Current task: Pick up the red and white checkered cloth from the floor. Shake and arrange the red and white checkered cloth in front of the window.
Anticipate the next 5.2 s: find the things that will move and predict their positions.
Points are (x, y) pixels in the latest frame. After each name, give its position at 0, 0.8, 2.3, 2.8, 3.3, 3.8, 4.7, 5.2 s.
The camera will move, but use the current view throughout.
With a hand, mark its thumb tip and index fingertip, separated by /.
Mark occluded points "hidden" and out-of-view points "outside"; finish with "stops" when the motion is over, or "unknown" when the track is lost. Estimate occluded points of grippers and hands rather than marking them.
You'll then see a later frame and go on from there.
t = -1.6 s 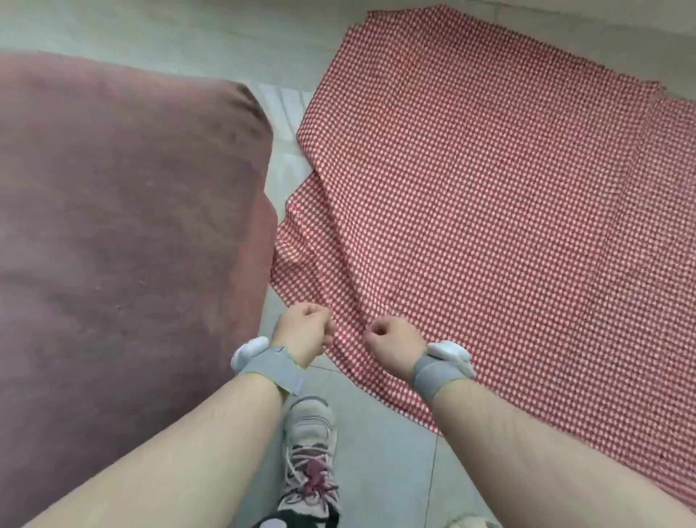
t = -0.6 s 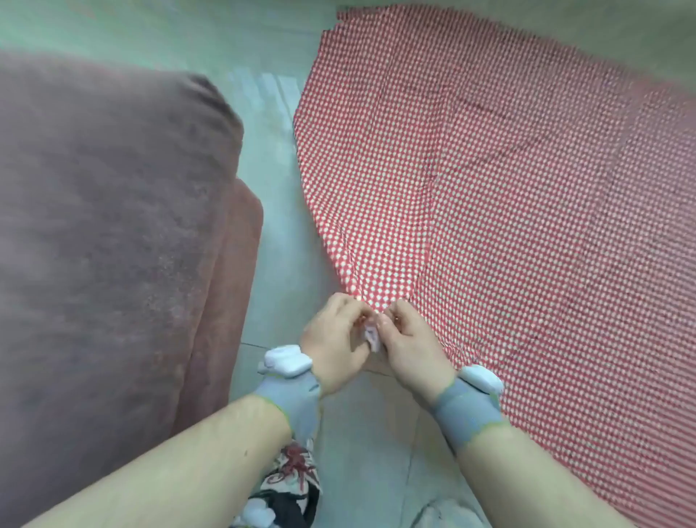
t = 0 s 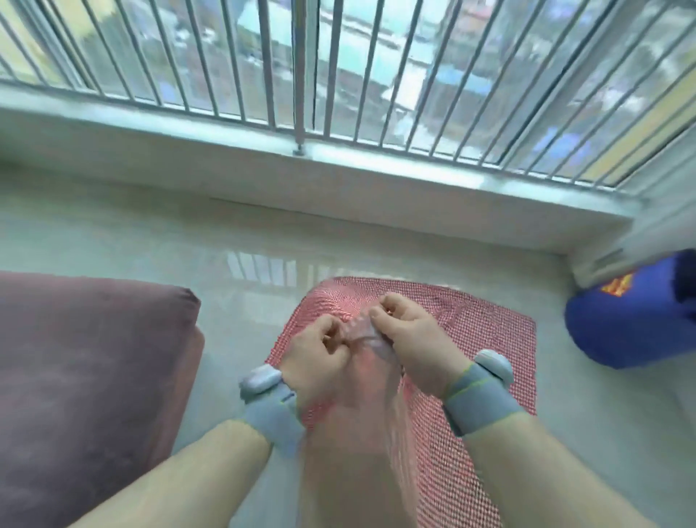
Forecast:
red and white checkered cloth: (402, 419) (488, 346) (461, 269) (481, 316) (431, 274) (395, 262) (402, 258) (390, 260)

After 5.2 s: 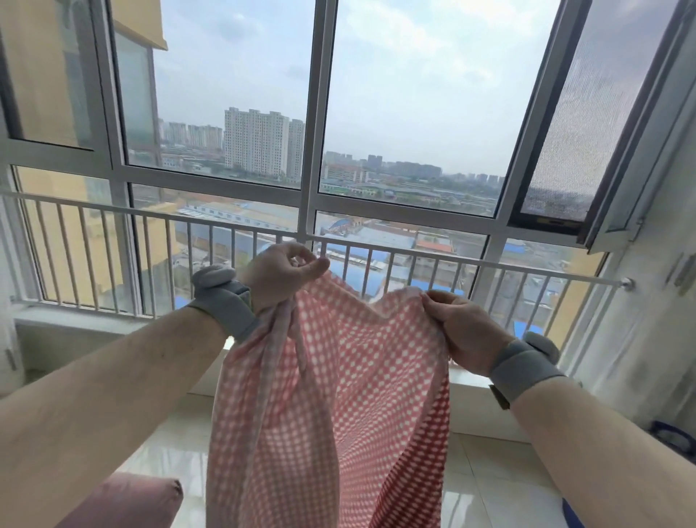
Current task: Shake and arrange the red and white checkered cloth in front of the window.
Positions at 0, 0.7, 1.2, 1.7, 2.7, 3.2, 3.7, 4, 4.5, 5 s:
red and white checkered cloth: (329, 412) (323, 426) (319, 404) (346, 435) (333, 416) (322, 421) (328, 443) (332, 444) (347, 427) (337, 458)
left hand: (336, 261)/(321, 268) (372, 285)/(357, 298) (314, 271)/(299, 272) (402, 306)/(379, 315) (309, 256)/(313, 267) (295, 271)/(318, 275) (380, 319)/(371, 333) (356, 313)/(357, 322) (320, 293)/(346, 290) (391, 337)/(377, 344)
right hand: (414, 296)/(401, 305) (402, 329)/(388, 326) (429, 310)/(415, 321) (369, 289)/(364, 297) (427, 318)/(414, 332) (427, 314)/(417, 328) (375, 312)/(373, 309) (439, 337)/(429, 344) (416, 324)/(412, 332) (376, 324)/(375, 332)

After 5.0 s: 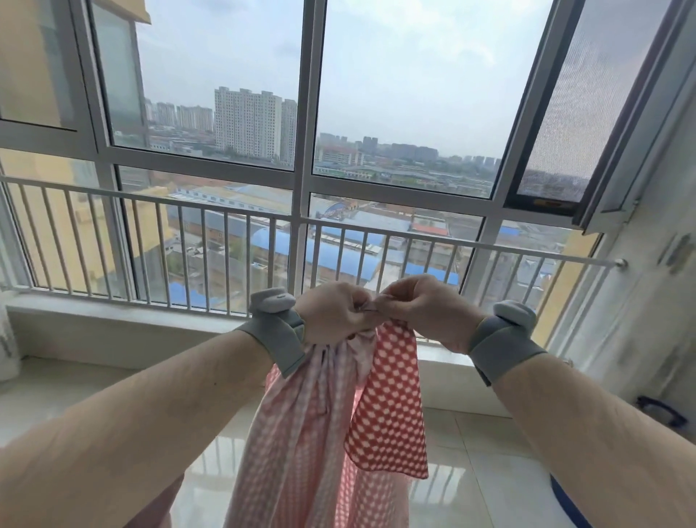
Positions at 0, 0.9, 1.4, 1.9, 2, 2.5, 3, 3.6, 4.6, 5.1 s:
red and white checkered cloth: (332, 435) (349, 470) (337, 462) (316, 439) (306, 441) (240, 431) (198, 403) (195, 425) (207, 441) (220, 383)
left hand: (385, 317)/(371, 324) (372, 306)/(371, 320) (341, 360)/(340, 343) (307, 335)/(309, 343) (306, 338)/(307, 341) (280, 311)/(279, 339) (251, 313)/(248, 319) (242, 334)/(242, 335) (253, 345)/(257, 346) (257, 273)/(267, 274)
right hand: (370, 304)/(369, 312) (313, 375)/(344, 330) (339, 370)/(340, 352) (348, 344)/(348, 347) (359, 358)/(356, 350) (312, 348)/(296, 336) (248, 324)/(252, 346) (239, 353)/(246, 357) (246, 360)/(263, 379) (246, 302)/(250, 304)

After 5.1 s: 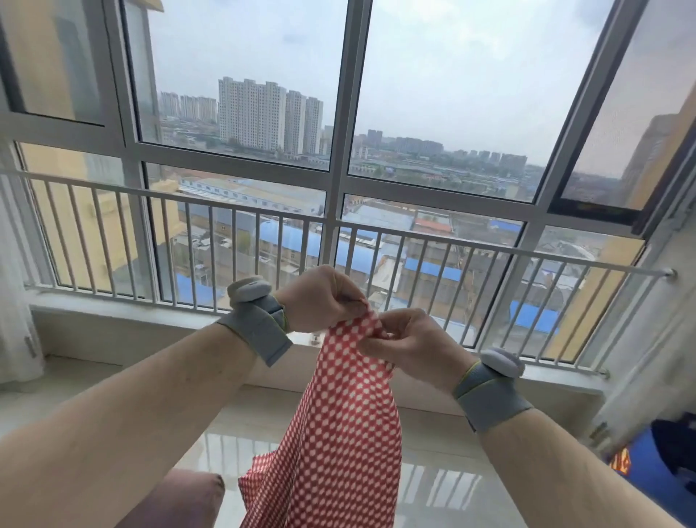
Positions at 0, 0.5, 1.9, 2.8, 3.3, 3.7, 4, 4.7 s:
red and white checkered cloth: (337, 441) (334, 420) (329, 399) (337, 402) (334, 391) (332, 395) (341, 406) (393, 357)
left hand: (362, 309)/(373, 310) (363, 271)/(375, 271) (329, 251)/(338, 245) (330, 234)/(338, 229) (318, 220)/(323, 215) (310, 220)/(316, 217) (286, 240)/(291, 235) (299, 223)/(309, 213)
right hand: (357, 345)/(359, 345) (346, 327)/(355, 326) (373, 359)/(381, 375) (395, 367)/(409, 391) (402, 349)/(401, 354) (398, 361)/(402, 368) (410, 355)/(411, 350) (495, 246)/(489, 245)

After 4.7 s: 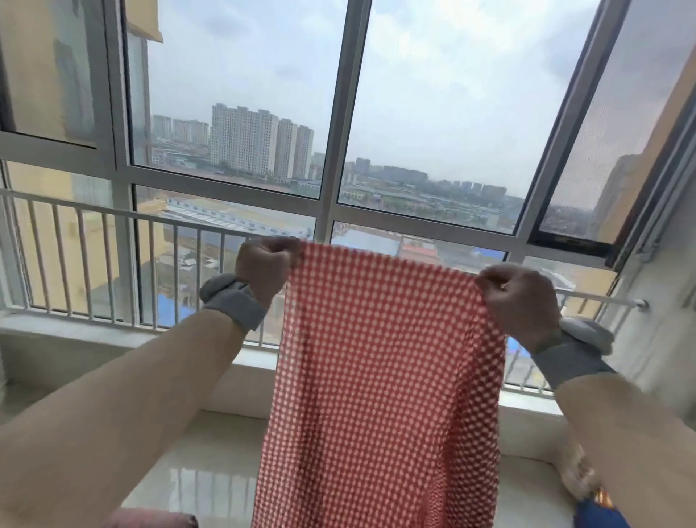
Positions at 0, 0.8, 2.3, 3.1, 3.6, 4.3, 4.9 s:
red and white checkered cloth: (383, 386) (360, 407) (316, 449) (332, 436) (344, 432) (325, 419) (332, 443)
left hand: (291, 252)/(302, 242) (297, 248)/(303, 247) (358, 279)/(366, 275) (317, 288)/(323, 286) (303, 288)/(306, 284) (301, 284)/(307, 280) (367, 317)/(362, 305)
right hand: (480, 278)/(474, 277) (466, 309)/(460, 308) (372, 397)/(381, 404) (416, 369)/(422, 381) (435, 341)/(438, 356) (433, 335)/(435, 345) (382, 339)/(383, 350)

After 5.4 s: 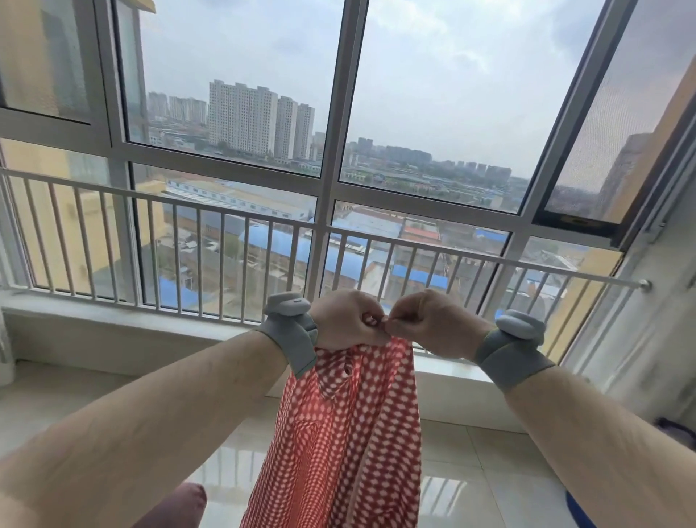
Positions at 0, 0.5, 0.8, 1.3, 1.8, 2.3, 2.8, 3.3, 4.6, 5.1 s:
red and white checkered cloth: (343, 435) (326, 427) (301, 410) (284, 391) (285, 397) (306, 414) (313, 413) (314, 419) (318, 422) (315, 449)
left hand: (391, 334)/(387, 333) (364, 315)/(356, 325) (330, 288)/(323, 300) (293, 267)/(280, 282) (270, 279)/(264, 291) (269, 279)/(269, 287) (279, 281)/(272, 290) (277, 283)/(271, 284) (301, 283)/(298, 297) (341, 288)/(342, 291)
right hand: (383, 324)/(387, 334) (404, 354)/(403, 366) (421, 358)/(419, 370) (433, 353)/(433, 357) (442, 353)/(441, 357) (459, 319)/(451, 317) (467, 343)/(473, 340) (471, 354)/(474, 350) (465, 341)/(474, 361) (377, 375)/(378, 372)

